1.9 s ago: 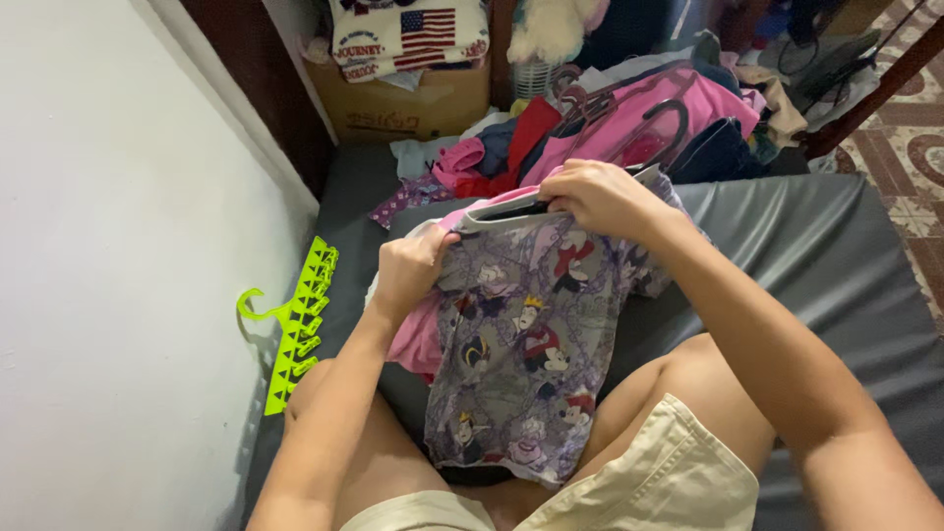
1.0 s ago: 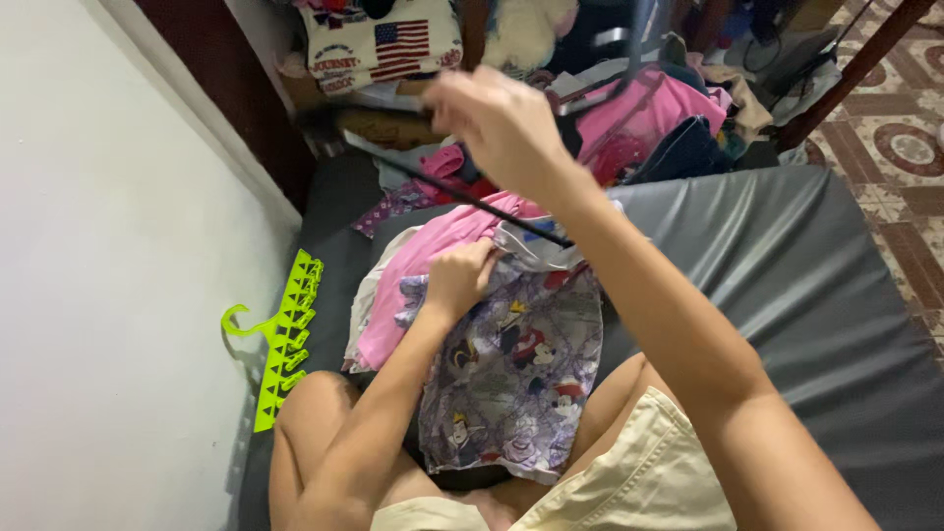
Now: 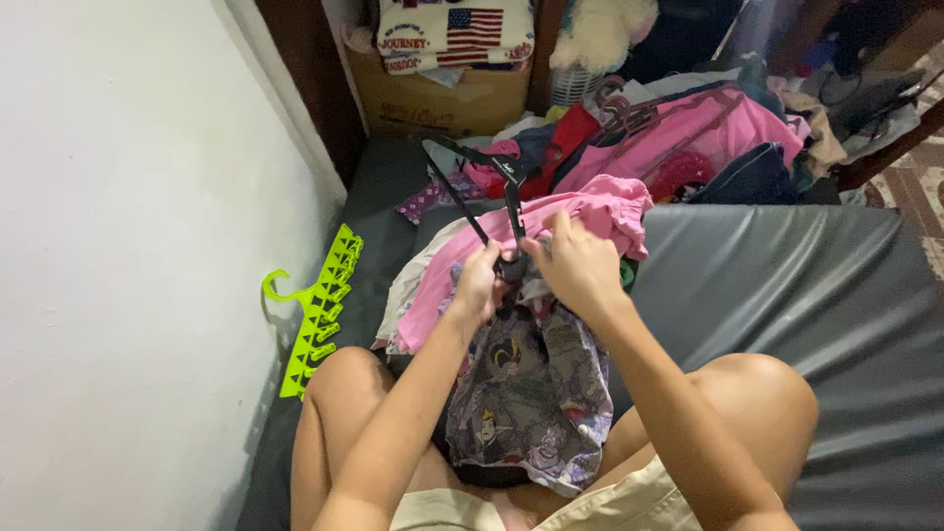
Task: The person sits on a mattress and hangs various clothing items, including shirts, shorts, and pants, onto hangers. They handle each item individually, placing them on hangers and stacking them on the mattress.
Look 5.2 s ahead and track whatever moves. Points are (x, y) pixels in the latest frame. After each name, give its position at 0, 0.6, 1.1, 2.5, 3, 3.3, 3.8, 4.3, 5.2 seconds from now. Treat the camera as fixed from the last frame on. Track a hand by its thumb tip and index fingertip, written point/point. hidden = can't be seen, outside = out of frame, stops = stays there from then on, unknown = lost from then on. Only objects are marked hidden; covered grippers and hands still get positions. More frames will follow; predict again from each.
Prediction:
purple cartoon-print T-shirt: (528, 383) (528, 383) (528, 383) (521, 275) (512, 264) (511, 268) (504, 280) stops
black plastic hanger: (487, 207) (340, 236) (325, 268) (309, 295) stops
dark blue frayed denim shorts: (749, 177) (749, 177) (749, 177) (749, 177) (749, 177) (749, 177) (774, 195) (748, 168) (757, 229)
dusty pink plastic hanger: (656, 136) (656, 136) (656, 136) (656, 136) (656, 136) (656, 136) (656, 136) (666, 128) (632, 146)
left hand: (495, 238)/(507, 248) (320, 271)/(336, 276) (312, 335)/(328, 324) (460, 261)/(448, 251) (613, 293)/(611, 218) (605, 296)/(601, 227) (602, 297)/(600, 230) (601, 297)/(598, 230) (590, 223)/(577, 201)
right hand: (532, 233)/(559, 217) (522, 192)/(531, 181) (401, 252)/(402, 240) (656, 215)/(677, 217) (662, 181)/(674, 184) (657, 172)/(668, 166) (708, 199)/(708, 198) (798, 132)/(797, 129) (816, 164)/(811, 168)

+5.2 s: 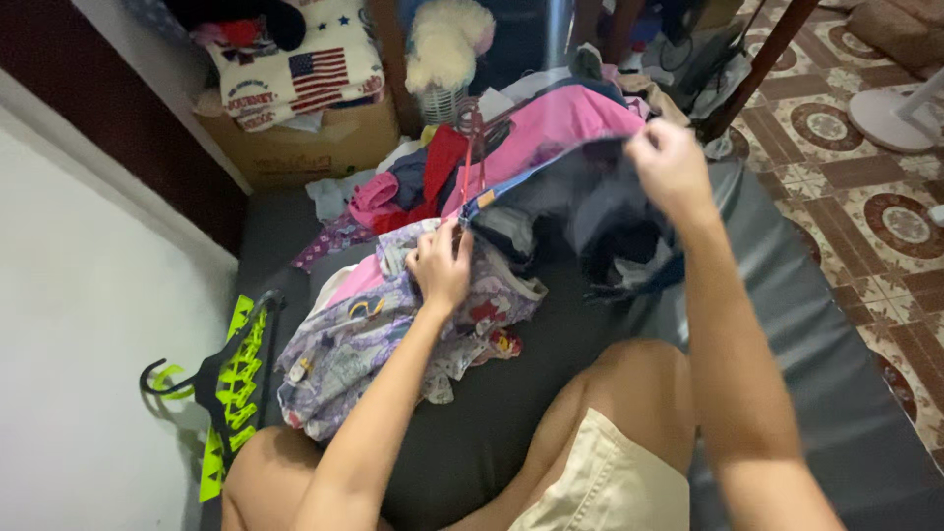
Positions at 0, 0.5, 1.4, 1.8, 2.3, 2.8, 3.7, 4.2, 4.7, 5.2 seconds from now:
dark blue frayed denim shorts: (597, 214) (623, 245) (606, 241) (602, 222) (568, 244) (498, 226) (424, 313) (429, 310) (420, 310) (420, 313)
dusty pink plastic hanger: (472, 162) (475, 159) (159, 188) (226, 339) (240, 364) stops
pink Powerpuff Girls T-shirt: (546, 136) (546, 136) (546, 136) (546, 136) (546, 136) (546, 136) (546, 136) (546, 136) (546, 136) (545, 156)
left hand: (472, 237)/(456, 218) (484, 206)/(484, 208) (205, 309)/(215, 305) (242, 411)/(234, 401) (320, 303)/(310, 295) (551, 241)/(503, 186) (352, 345)/(376, 334) (262, 305)/(224, 286) (528, 312)/(509, 235) (521, 315)/(506, 246)
right hand: (638, 139)/(639, 142) (501, 247)/(507, 198) (564, 258)/(589, 207) (572, 227)/(589, 200) (522, 169)/(523, 162) (500, 73)/(489, 68) (389, 309)/(378, 266) (405, 296)/(392, 262) (517, 168)/(510, 156) (518, 134)/(516, 110)

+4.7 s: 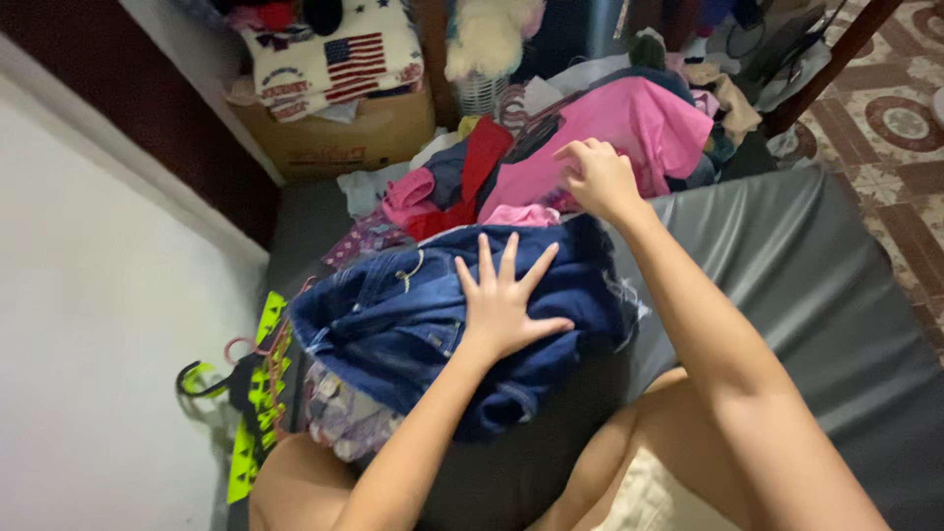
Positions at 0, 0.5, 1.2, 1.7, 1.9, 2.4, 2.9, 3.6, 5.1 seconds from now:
pink Powerpuff Girls T-shirt: (605, 145) (594, 154) (628, 168) (641, 156) (650, 177) (506, 345) (474, 402) (485, 395) (511, 373)
black plastic hanger: (534, 137) (534, 137) (632, 108) (745, 87) (731, 79) (579, 166) (482, 251) (532, 217) (267, 217)
left hand: (571, 330)/(555, 247) (563, 333)/(551, 257) (552, 288)/(520, 230) (572, 190)/(549, 168) (629, 190)/(631, 183) (432, 321)/(443, 321) (418, 291)/(402, 260) (384, 293)/(376, 293) (284, 347)/(270, 321)
right hand: (566, 171)/(559, 158) (566, 131)/(565, 105) (654, 118)/(661, 116) (788, 107)/(786, 117) (776, 106)/(771, 119) (614, 183)/(607, 185) (531, 252)/(526, 244) (602, 229)/(593, 230) (269, 268)/(268, 248)

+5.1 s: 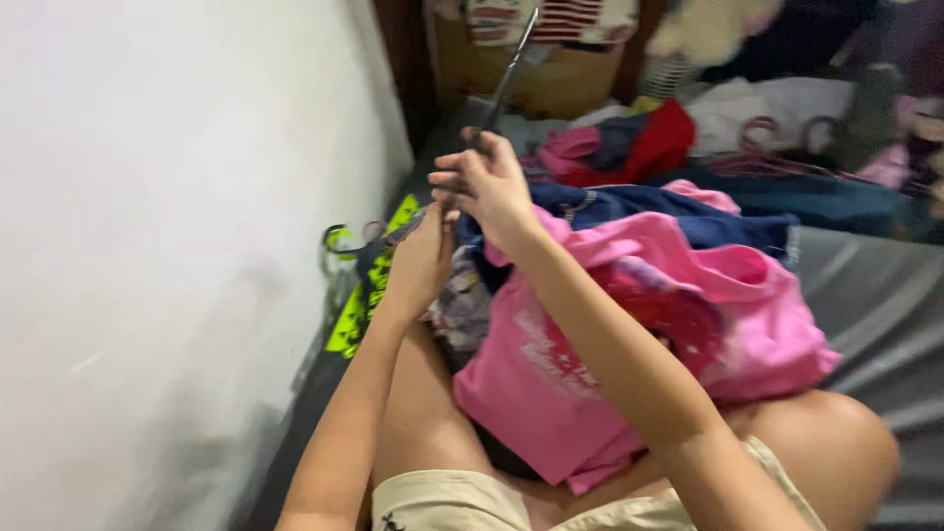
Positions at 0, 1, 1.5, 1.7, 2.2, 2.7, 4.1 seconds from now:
pink Powerpuff Girls T-shirt: (634, 332) (623, 335) (666, 318) (718, 292) (678, 259) (658, 278) (577, 319)
black plastic hanger: (494, 111) (418, 240) (420, 271) stops
teal lettered T-shirt: (789, 199) (789, 199) (789, 199) (789, 199) (789, 199) (789, 199) (907, 146)
dusty pink plastic hanger: (767, 159) (767, 159) (767, 159) (767, 159) (767, 159) (767, 159) outside
left hand: (449, 228)/(443, 203) (431, 250)/(422, 231) (613, 267)/(586, 213) (615, 305)/(632, 283) (526, 205)/(542, 171) (690, 295)/(701, 237) (665, 262)/(667, 222)
right hand: (468, 157)/(468, 142) (575, 284)/(567, 225) (736, 167)/(734, 146) (835, 93)/(846, 93) (853, 170)/(865, 164) (745, 236)/(746, 221) outside

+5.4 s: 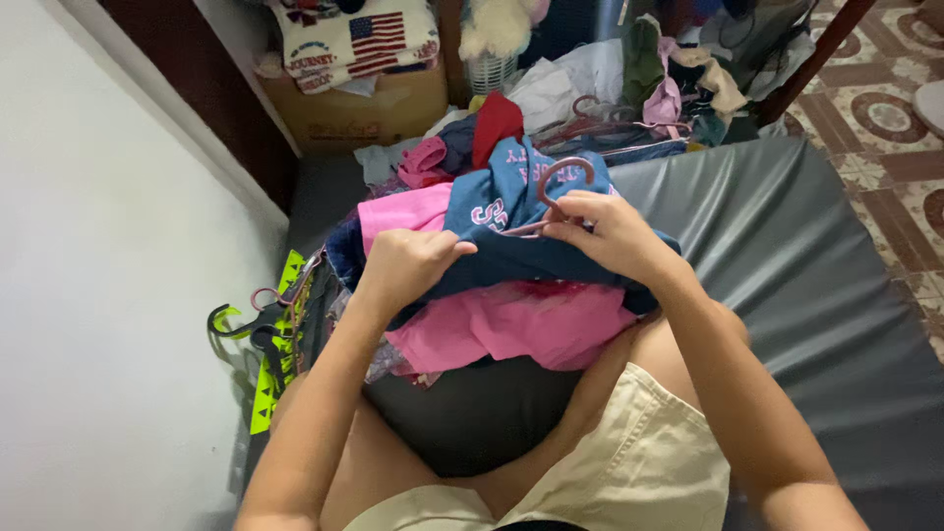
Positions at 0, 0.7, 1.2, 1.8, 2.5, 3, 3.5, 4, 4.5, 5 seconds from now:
teal lettered T-shirt: (546, 229) (562, 231) (532, 245) (542, 236) (542, 236) (536, 236) (647, 203) (641, 135) (494, 280) (493, 281)
dusty pink plastic hanger: (558, 214) (598, 156) (627, 130) (349, 140) (308, 302) (301, 316) stops
left hand: (471, 251)/(440, 254) (474, 244)/(452, 245) (518, 270)/(502, 271) (370, 271)/(345, 230) (282, 349)/(276, 346) (386, 254)/(376, 228) (541, 230)/(557, 147) (411, 68)/(423, 28) (433, 244)/(410, 187) (504, 239)/(494, 193)
right hand: (547, 232)/(551, 223) (640, 176)/(632, 175) (669, 83)/(650, 74) (373, 174)/(371, 149) (348, 246)/(343, 238) (520, 294)/(506, 245) (721, 103)/(696, 109) (834, 18)/(815, 15) (564, 194)/(574, 167) (556, 184)/(554, 171)

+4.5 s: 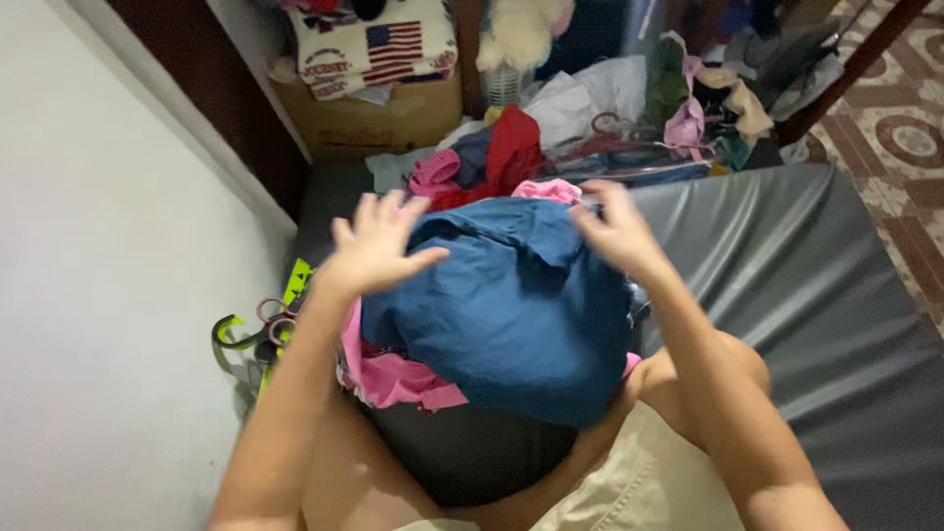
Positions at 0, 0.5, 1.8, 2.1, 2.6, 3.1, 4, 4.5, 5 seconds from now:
teal lettered T-shirt: (501, 302) (500, 302) (495, 320) stops
light blue denim shorts: (642, 173) (642, 173) (600, 189) (606, 183) (649, 149) (648, 213) (578, 247) (569, 249) (564, 251)
dusty pink plastic hanger: (612, 145) (612, 145) (587, 147) (620, 142) (706, 80) (701, 106) (599, 236) (591, 238) (582, 240)
left hand: (440, 263)/(419, 203) (513, 259)/(504, 211) (559, 255)/(555, 206) (562, 252)/(556, 207) (524, 183)/(498, 154) (514, 132)/(509, 124) (457, 262)/(438, 259) (434, 276)/(428, 285) (421, 285)/(425, 285)
right hand: (576, 215)/(587, 187) (568, 204)/(567, 190) (605, 153)/(621, 151) (630, 152)/(647, 150) (730, 84)/(753, 89) (765, 136)/(755, 160) (630, 222)/(627, 218) (608, 224)/(601, 203) (593, 226)/(587, 206)

